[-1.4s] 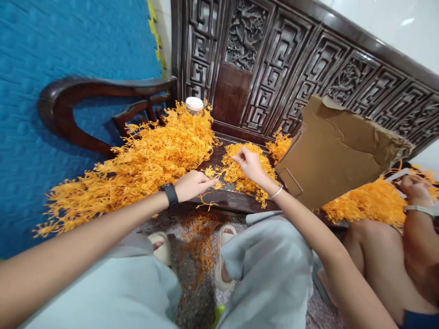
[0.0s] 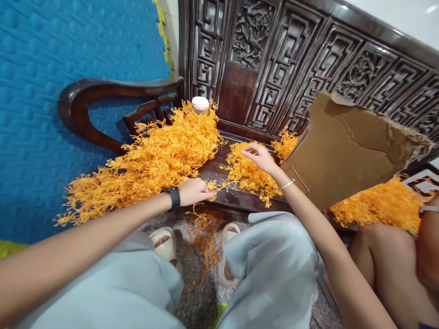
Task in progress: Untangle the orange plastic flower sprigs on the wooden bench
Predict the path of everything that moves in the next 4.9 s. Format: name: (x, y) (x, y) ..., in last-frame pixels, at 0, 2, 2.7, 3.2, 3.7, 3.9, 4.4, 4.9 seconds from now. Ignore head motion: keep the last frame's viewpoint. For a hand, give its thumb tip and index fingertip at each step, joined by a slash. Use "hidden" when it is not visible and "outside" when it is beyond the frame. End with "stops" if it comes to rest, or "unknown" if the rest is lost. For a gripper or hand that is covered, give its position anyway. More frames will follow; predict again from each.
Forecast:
sparse orange plastic flower sprig: (215, 188) hidden (220, 190) (215, 182) (210, 178) (211, 177) (220, 164) (222, 161)
right hand: (242, 154)/(243, 155) (259, 132)/(257, 133) (268, 155)/(266, 151) (251, 150)/(249, 152) (217, 166)/(219, 167) (225, 160)/(225, 161) (231, 143)/(233, 147) (232, 136)/(234, 140)

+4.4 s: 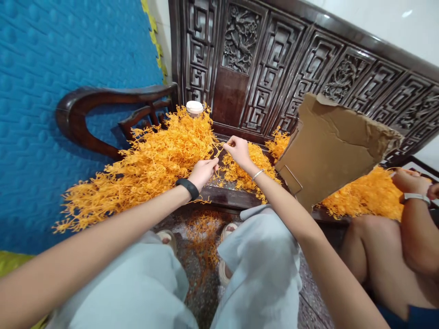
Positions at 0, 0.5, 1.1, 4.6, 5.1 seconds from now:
sparse orange plastic flower sprig: (216, 164) (218, 162) (252, 180) hidden hidden
left hand: (219, 159)/(217, 169) (221, 153)/(219, 162) (249, 183)/(241, 204) (167, 153)/(150, 154) (155, 94)/(148, 90)
right hand: (225, 144)/(227, 148) (226, 137)/(228, 142) (263, 145)/(260, 146) unknown

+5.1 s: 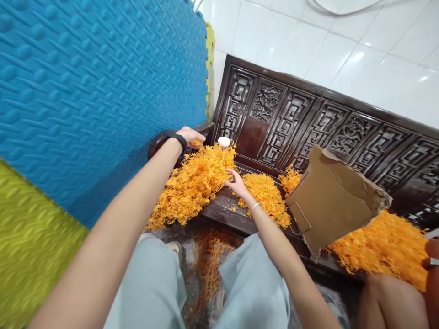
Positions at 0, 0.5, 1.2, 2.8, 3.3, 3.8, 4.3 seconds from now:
large tangled bunch of orange plastic sprigs: (191, 183) (191, 186) (199, 170) (188, 186) (184, 179) (190, 179) (193, 187)
left hand: (207, 142)/(204, 140) (213, 141)/(207, 138) (200, 178)/(185, 159) (145, 200)/(145, 198) (166, 158)/(163, 156) (199, 159)/(200, 150) (195, 180)/(190, 151)

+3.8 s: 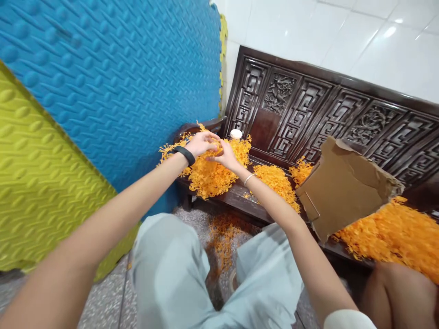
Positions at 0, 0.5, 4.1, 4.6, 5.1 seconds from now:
large tangled bunch of orange plastic sprigs: (209, 166) (212, 173) hidden (218, 167) (222, 165)
full orange plastic flower sprig: hidden hidden (244, 112) (236, 117) (240, 113)
left hand: (218, 148)/(219, 140) (215, 166)/(209, 141) unknown
right hand: (207, 157)/(211, 142) (225, 128)/(226, 133) (254, 103)/(257, 105) (236, 102)/(239, 108) (244, 88)/(245, 91)

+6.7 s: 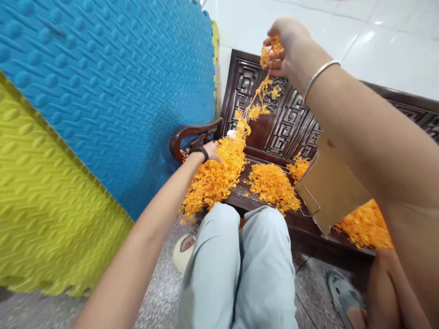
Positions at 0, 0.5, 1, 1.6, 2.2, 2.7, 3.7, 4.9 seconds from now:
full orange plastic flower sprig: (257, 101) (263, 162) (261, 176) (255, 181) (252, 176) (249, 176) (251, 172) (254, 169)
left hand: (220, 161)/(220, 145) (267, 162)/(268, 158) (262, 177)/(261, 177) (261, 178)/(260, 181) (251, 177)/(245, 178) (242, 178)/(238, 177) (247, 173)/(243, 175) (254, 171)/(252, 171)
right hand: (268, 40)/(266, 48) (269, 129)/(273, 137) (277, 161)/(278, 162) (272, 170)/(273, 165) (266, 180)/(265, 175) (263, 176)/(261, 174) (259, 169)/(258, 164) (260, 166)/(256, 161)

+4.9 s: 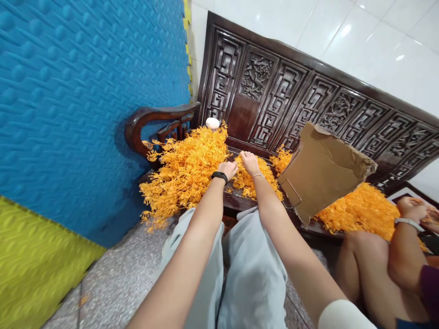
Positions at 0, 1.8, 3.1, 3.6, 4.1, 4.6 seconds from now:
full orange plastic flower sprig: (238, 164) (259, 154) (233, 159) (230, 166) (227, 167) (231, 161)
left hand: (238, 166)/(235, 166) (259, 171)/(262, 149) (238, 163)/(235, 166) (232, 166)/(230, 168) (233, 176)/(230, 174) (234, 163)/(230, 162)
right hand: (244, 161)/(240, 155) (264, 145)/(260, 152) (236, 161)/(239, 157) (247, 155)/(245, 154) (225, 169)/(225, 168) (235, 156)/(235, 153)

